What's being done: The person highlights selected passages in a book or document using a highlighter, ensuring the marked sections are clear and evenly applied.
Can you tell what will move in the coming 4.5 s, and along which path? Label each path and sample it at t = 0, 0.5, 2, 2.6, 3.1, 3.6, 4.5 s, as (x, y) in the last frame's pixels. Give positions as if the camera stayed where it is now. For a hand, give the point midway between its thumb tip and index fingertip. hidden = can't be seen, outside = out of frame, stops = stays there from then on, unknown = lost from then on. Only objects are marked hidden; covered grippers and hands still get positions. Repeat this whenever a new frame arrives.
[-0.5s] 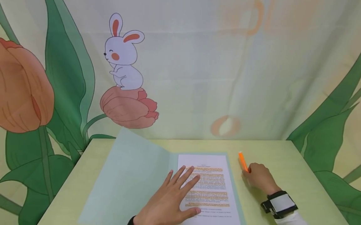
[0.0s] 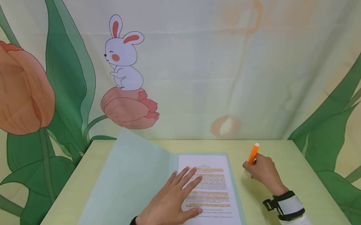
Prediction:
orange highlighter: (253, 156) (254, 155) (238, 194) (237, 197) (239, 202) (241, 204) (243, 212)
clear highlighter cap: (246, 173) (241, 159) (207, 192) (208, 195) (208, 200) (209, 201) (209, 209)
right hand: (236, 159) (232, 154) (212, 183) (209, 189) (211, 192) (211, 193) (212, 200)

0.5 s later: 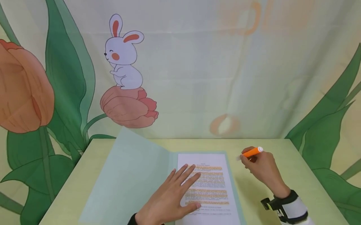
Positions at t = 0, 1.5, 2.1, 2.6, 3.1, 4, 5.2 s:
orange highlighter: (252, 153) (236, 190) (235, 193) (237, 197) (238, 200) (240, 207) (307, 194)
clear highlighter cap: (239, 157) (206, 189) (207, 192) (207, 196) (207, 197) (208, 204) (163, 188)
right hand: (230, 152) (210, 180) (208, 186) (210, 188) (209, 189) (211, 196) (268, 175)

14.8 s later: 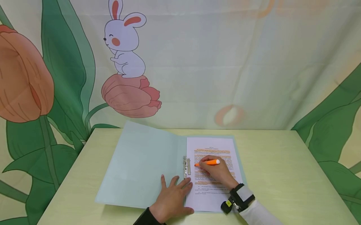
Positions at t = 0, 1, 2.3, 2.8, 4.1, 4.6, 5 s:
orange highlighter: (208, 163) (208, 163) (212, 163) (215, 163) (219, 163) (221, 163) (223, 163)
right hand: (194, 157) (195, 158) (198, 158) (200, 158) (205, 158) (206, 158) (208, 158)

